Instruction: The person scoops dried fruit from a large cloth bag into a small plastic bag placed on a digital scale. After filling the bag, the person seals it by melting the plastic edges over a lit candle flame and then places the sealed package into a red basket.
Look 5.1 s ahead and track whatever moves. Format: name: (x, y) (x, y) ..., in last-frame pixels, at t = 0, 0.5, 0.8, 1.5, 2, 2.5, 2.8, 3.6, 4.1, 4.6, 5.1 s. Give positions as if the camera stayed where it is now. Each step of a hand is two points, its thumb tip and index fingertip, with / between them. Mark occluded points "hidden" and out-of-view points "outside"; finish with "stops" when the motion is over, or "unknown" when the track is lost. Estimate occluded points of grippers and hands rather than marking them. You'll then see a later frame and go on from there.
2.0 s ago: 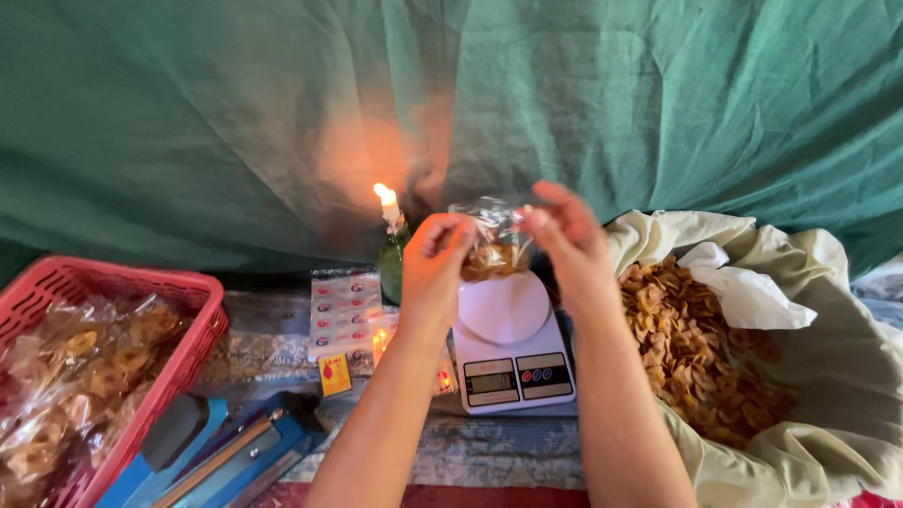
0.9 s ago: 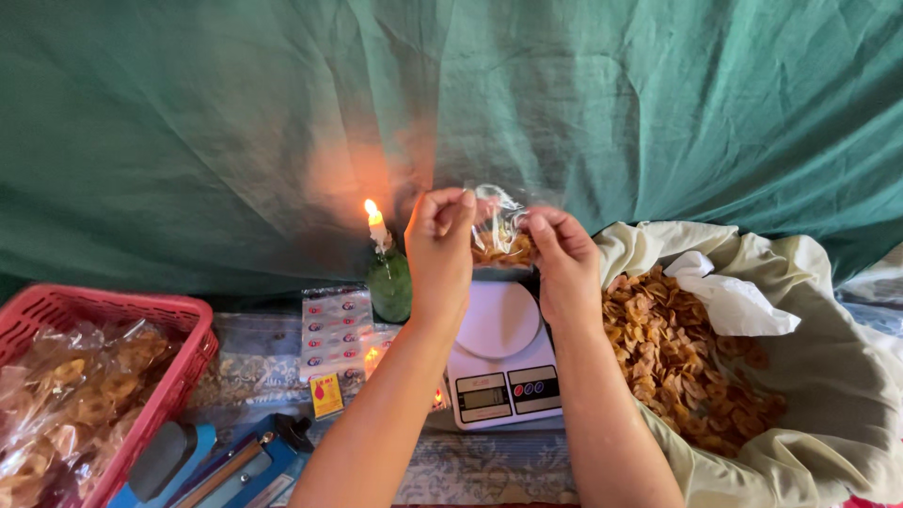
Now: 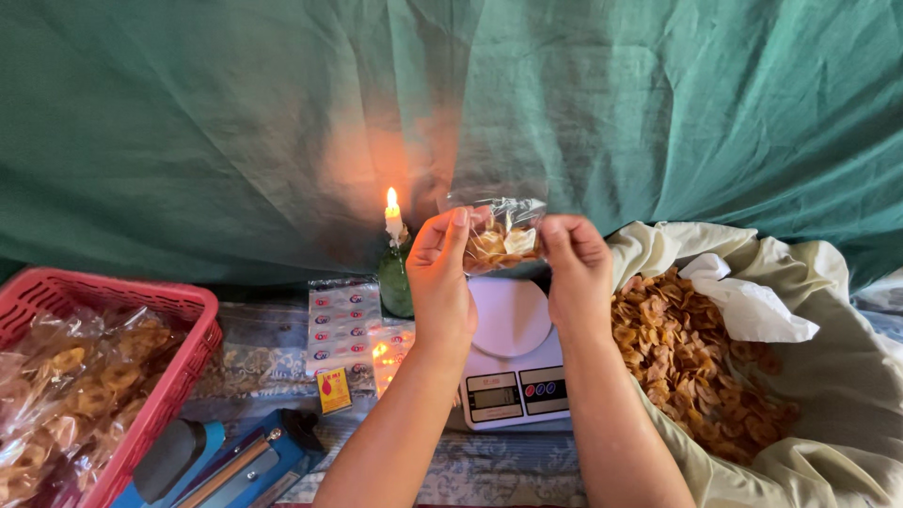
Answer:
small clear plastic bag of dried fruit: (501, 236) (504, 239) (515, 246) (519, 244) (545, 246) (556, 248) (547, 254) (527, 267) (521, 272) (520, 268) (522, 279)
left hand: (459, 215)/(470, 215) (462, 219)/(472, 220) (475, 221)/(489, 228) (478, 227)/(484, 226) (499, 232)/(509, 224) (520, 245)/(517, 229) (517, 249)/(515, 230) (501, 253)/(496, 244) (492, 257)/(485, 249) (494, 241)/(490, 245) (502, 244)/(497, 250)
right hand: (551, 218)/(543, 219) (584, 217)/(568, 215) (552, 223)/(540, 223) (563, 225)/(572, 223) (595, 226)/(582, 216) (607, 226)/(593, 222) (596, 237)/(587, 223) (564, 255)/(557, 238) (558, 257)/(551, 248) (565, 255)/(558, 246) (548, 263)/(547, 252)

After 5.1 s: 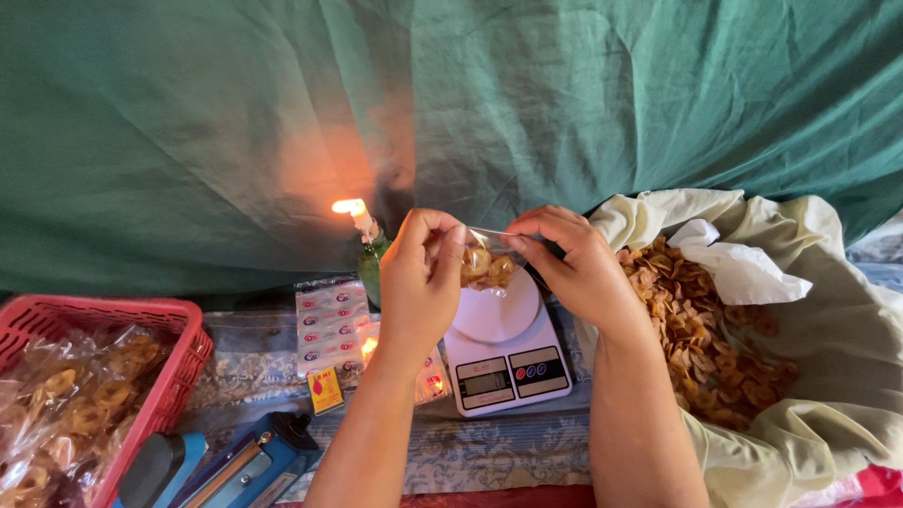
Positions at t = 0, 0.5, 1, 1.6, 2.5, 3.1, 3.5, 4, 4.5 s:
small clear plastic bag of dried fruit: (485, 262) (479, 267) (448, 247) (483, 245) (494, 276) (504, 265) (515, 258) (497, 268) (487, 278)
left hand: (460, 228)/(456, 235) (449, 230)/(443, 236) (398, 217)/(395, 220) (434, 230)/(426, 228) (470, 260)/(467, 251) (451, 260)/(447, 250) (458, 261)/(439, 231) (450, 265)/(431, 261) (455, 264)/(457, 260)
right hand: (512, 243)/(510, 233) (516, 247)/(509, 239) (534, 221)/(524, 197) (517, 215)/(505, 212) (507, 239)/(497, 236) (534, 225)/(522, 219) (550, 217)/(539, 213) (531, 230)/(518, 223) (514, 237)/(503, 232)

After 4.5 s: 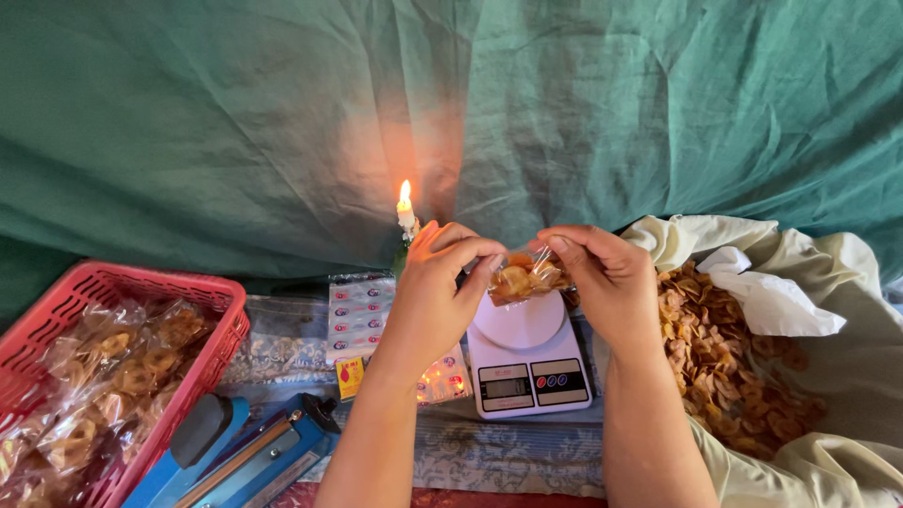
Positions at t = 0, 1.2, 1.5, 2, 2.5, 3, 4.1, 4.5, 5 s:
small clear plastic bag of dried fruit: (526, 277) (525, 268) (525, 271) (428, 294) (383, 305) (386, 279) (377, 255) (387, 246) (409, 244)
left hand: (499, 260)/(501, 256) (482, 243)/(485, 247) (481, 258)/(483, 245) (384, 276)/(389, 278) (330, 290)/(335, 296) (333, 265)/(337, 268) (317, 241)/(325, 245) (333, 231)/(337, 234) (358, 234)/(362, 240)
right hand: (554, 241)/(543, 236) (561, 232)/(546, 230) (554, 235)/(541, 233) (469, 264)/(452, 261) (420, 263)/(411, 272) (417, 241)/(408, 247) (409, 212)/(399, 216) (421, 203)/(410, 203) (448, 200)/(434, 206)

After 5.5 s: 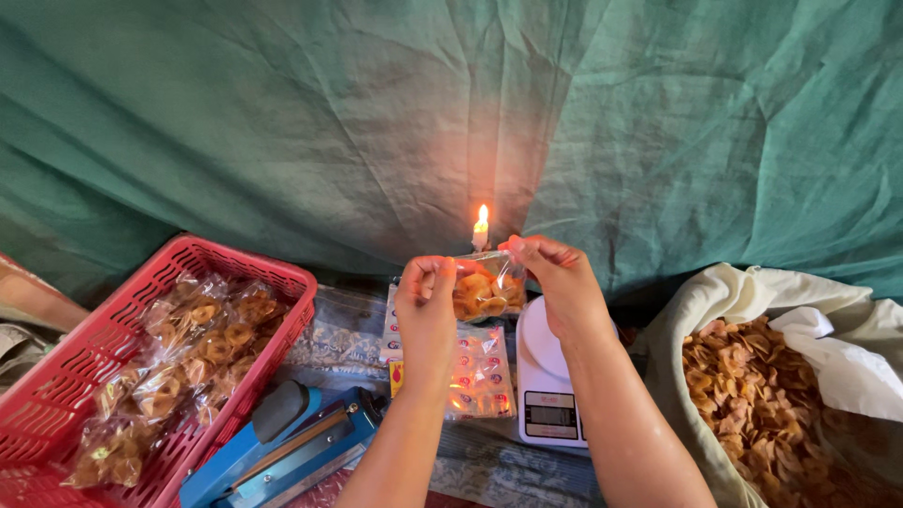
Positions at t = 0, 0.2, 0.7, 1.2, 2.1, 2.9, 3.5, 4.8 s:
small clear plastic bag of dried fruit: (487, 288) (484, 285) (465, 271) (473, 263) (493, 282) (488, 293) (498, 283) (481, 264)
left hand: (446, 261)/(451, 270) (442, 260)/(446, 266) (423, 247)/(425, 251) (430, 238)/(432, 244) (458, 252)/(464, 261) (451, 262)/(457, 271) (461, 255)/(467, 264) (442, 244)/(447, 247)
right hand: (517, 241)/(506, 245) (539, 233)/(508, 242) (507, 238)/(496, 240) (510, 227)/(502, 231) (508, 243)/(502, 242) (516, 249)/(505, 253) (531, 247)/(515, 251) (510, 233)/(500, 235)

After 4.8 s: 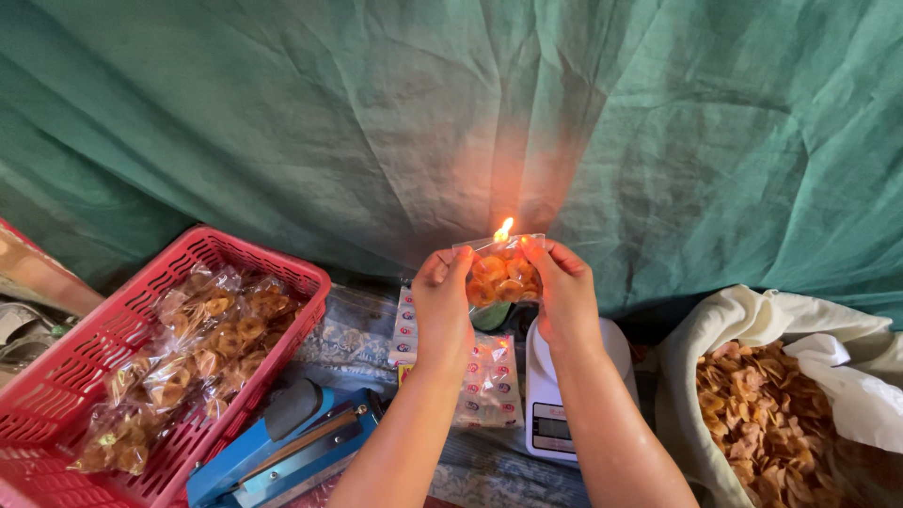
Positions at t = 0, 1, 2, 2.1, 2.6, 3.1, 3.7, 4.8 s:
small clear plastic bag of dried fruit: (502, 274) (531, 294) (535, 290) (540, 286) (542, 280) (543, 277) (514, 276) (558, 285)
left hand: (465, 251)/(470, 254) (511, 267)/(511, 277) (509, 259)/(513, 265) (512, 261)/(517, 263) (510, 252)/(518, 257) (511, 248)/(518, 254) (477, 247)/(488, 252) (520, 252)/(527, 256)
right hand: (533, 244)/(523, 245) (550, 270)/(543, 256) (567, 265)/(555, 270) (570, 259)/(564, 264) (573, 251)/(566, 259) (574, 248)/(568, 256) (544, 246)/(537, 249) (591, 253)/(585, 260)

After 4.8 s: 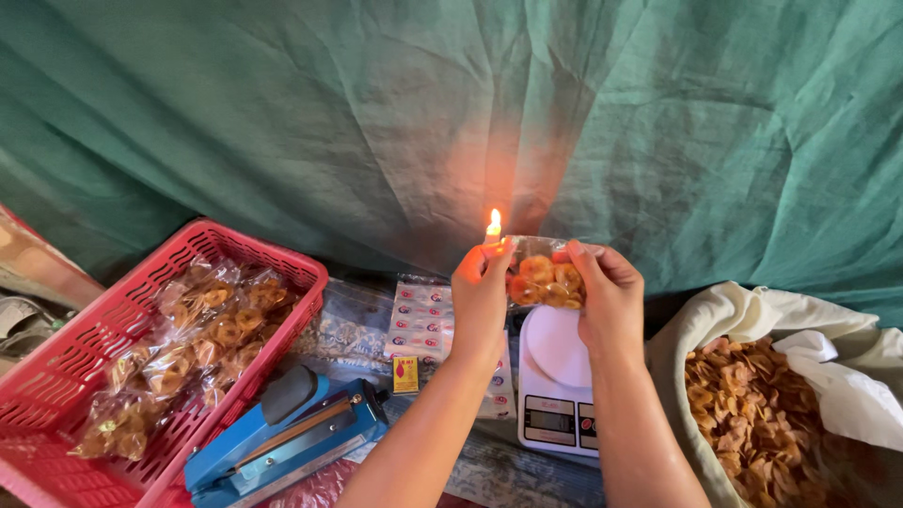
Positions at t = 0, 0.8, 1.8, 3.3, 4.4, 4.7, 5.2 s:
small clear plastic bag of dried fruit: (546, 275) (526, 302) (524, 269) (491, 288) (494, 267) stops
left hand: (509, 242)/(517, 247) (483, 264)/(504, 274) (485, 243)/(500, 253) (460, 266)/(471, 270) (454, 242)/(461, 253) (455, 245)/(462, 256) (462, 244)/(471, 257)
right hand: (579, 244)/(572, 250) (556, 272)/(546, 275) (557, 238)/(551, 247) (527, 252)/(515, 259) (528, 231)/(522, 236) stops

